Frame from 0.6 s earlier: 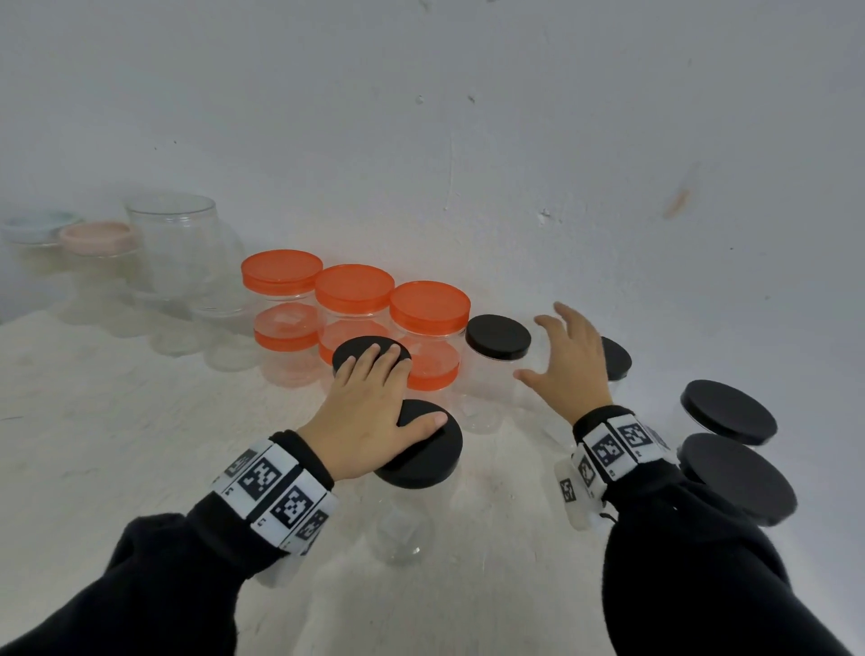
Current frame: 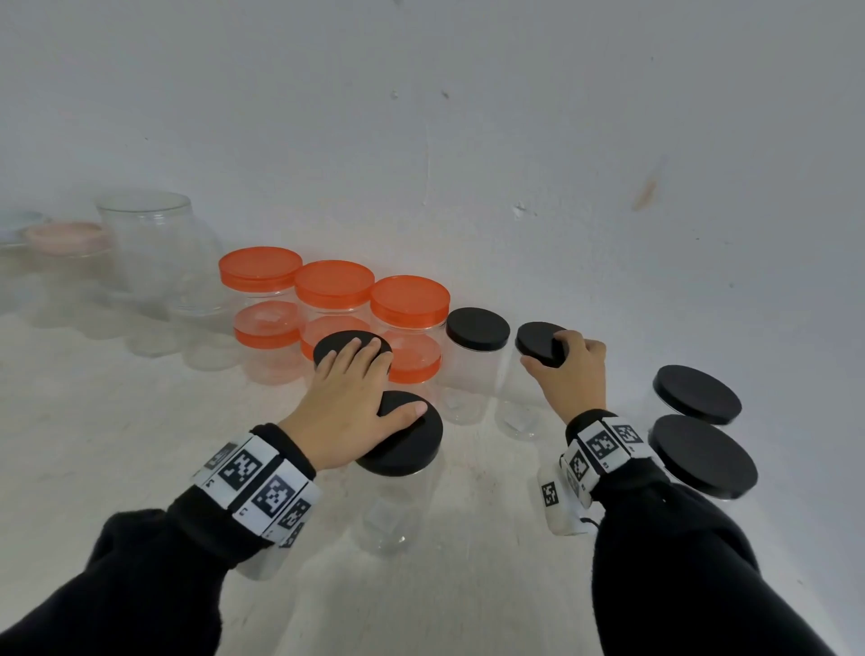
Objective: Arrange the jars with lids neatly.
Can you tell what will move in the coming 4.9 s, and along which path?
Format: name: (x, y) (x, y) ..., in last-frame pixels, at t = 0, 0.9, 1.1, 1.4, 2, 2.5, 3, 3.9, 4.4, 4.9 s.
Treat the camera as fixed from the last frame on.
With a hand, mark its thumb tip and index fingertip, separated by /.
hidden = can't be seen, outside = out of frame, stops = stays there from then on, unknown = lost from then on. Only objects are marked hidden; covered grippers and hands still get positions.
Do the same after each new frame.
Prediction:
clear jar with black lid: (665, 492) (668, 496) (656, 491) (579, 462) (597, 406) (591, 395) stops
clear jar with black lid: (669, 427) (669, 427) (669, 427) (669, 427) (669, 427) (669, 427) (669, 427) (602, 448) (596, 442) (604, 444)
left hand: (425, 408)/(392, 350) (422, 410)/(390, 354) (421, 410)/(389, 355) (421, 409)/(390, 353) (422, 408)/(391, 351) (420, 407)/(391, 351) (421, 406)/(390, 351) (421, 408)/(389, 352) (423, 409)/(392, 352) (390, 367)/(375, 342)
right hand: (526, 357)/(554, 336) (635, 445)/(676, 420) (642, 460)/(667, 428) (572, 472)/(584, 400) (585, 413)/(608, 368) (577, 392)/(602, 351) (609, 407)/(650, 356) (588, 446)/(617, 386) (582, 438)/(611, 381) (478, 452)/(494, 388)

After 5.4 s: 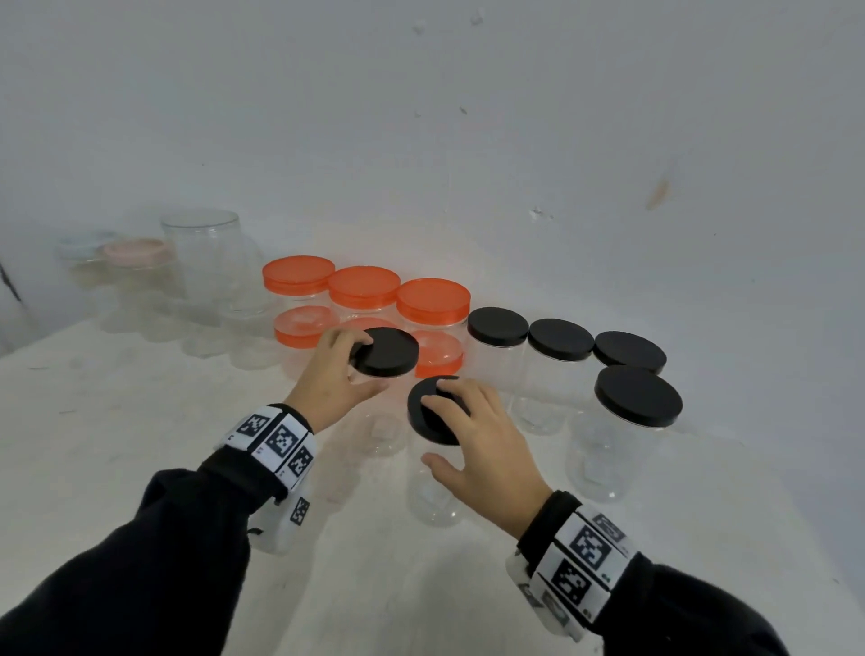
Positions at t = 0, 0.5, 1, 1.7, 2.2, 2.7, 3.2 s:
clear jar with black lid: (383, 391) (448, 402) (477, 400) stops
clear jar with black lid: (441, 450) (538, 423) (540, 414) stops
left hand: (386, 384)/(374, 344) (452, 397)/(448, 352) (479, 393)/(477, 348) (484, 401)/(478, 342) (512, 407)/(500, 325) (501, 413)/(515, 333) (510, 407)/(517, 338)
right hand: (424, 461)/(426, 406) (539, 444)/(539, 389) (554, 441)/(547, 386) (608, 442)/(640, 389) (577, 446)/(614, 371) (544, 421)/(561, 348) (543, 423)/(558, 349)

